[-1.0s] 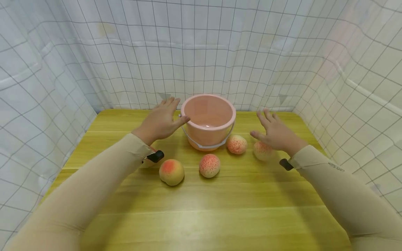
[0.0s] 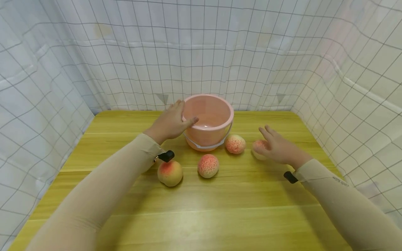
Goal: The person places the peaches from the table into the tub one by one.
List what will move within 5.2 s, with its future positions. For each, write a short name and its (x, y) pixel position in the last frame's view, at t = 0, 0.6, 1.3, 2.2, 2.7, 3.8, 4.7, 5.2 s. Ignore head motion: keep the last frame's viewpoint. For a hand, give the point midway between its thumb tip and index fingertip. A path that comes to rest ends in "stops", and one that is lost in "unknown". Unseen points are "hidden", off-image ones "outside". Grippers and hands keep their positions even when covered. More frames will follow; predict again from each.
speckled pink and cream peach: (261, 150) (261, 150) (261, 150) (261, 149) (261, 149) (260, 129) (250, 112) (236, 104)
right hand: (250, 137) (253, 143) (254, 145) (252, 150) (252, 150) (250, 129) (238, 111) (226, 104)

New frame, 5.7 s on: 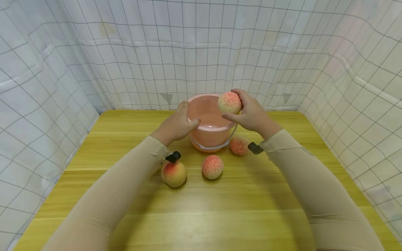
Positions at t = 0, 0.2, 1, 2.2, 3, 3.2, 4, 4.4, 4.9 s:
speckled pink and cream peach: (229, 104) (226, 105) (220, 107) hidden hidden hidden hidden hidden hidden
right hand: (220, 104) (216, 105) (209, 107) (212, 104) (223, 107) (227, 110) (234, 130) (233, 138) (233, 141)

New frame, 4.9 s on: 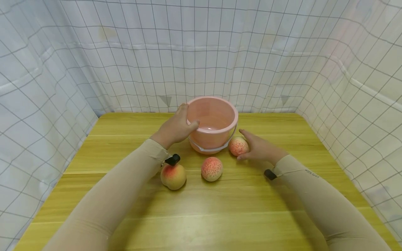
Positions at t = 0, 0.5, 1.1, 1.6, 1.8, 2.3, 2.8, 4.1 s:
speckled cream and pink peach: (239, 146) (238, 147) (238, 146) (238, 147) (238, 147) (238, 146) (240, 144) (247, 129)
right hand: (232, 143) (230, 147) (229, 148) (229, 148) (229, 149) (230, 148) (231, 147) (236, 131)

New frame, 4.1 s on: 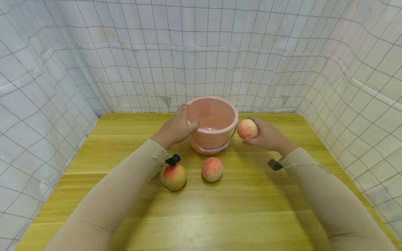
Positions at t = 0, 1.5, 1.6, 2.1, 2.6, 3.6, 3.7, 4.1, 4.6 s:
speckled cream and pink peach: (247, 130) (246, 110) (244, 109) (236, 107) (226, 108) (219, 110) stops
right hand: (237, 132) (234, 111) (232, 111) (224, 110) (215, 110) (208, 112) stops

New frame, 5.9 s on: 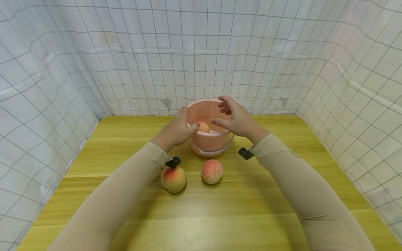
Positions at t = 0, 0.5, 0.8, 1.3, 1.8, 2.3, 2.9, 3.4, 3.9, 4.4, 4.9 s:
right hand: (209, 109) (211, 108) (212, 108) (216, 113) (222, 123) (225, 135) (221, 161) (216, 170) (213, 170) (211, 170) (209, 171)

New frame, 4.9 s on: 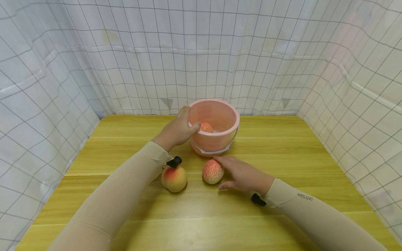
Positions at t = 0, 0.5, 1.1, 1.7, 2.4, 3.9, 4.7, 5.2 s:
speckled red-topped peach: (213, 172) (213, 172) (213, 171) (212, 172) (212, 172) (214, 166) (219, 146) (221, 136)
right hand: (210, 171) (207, 171) (205, 171) (204, 171) (204, 174) (205, 167) (210, 148) (212, 136)

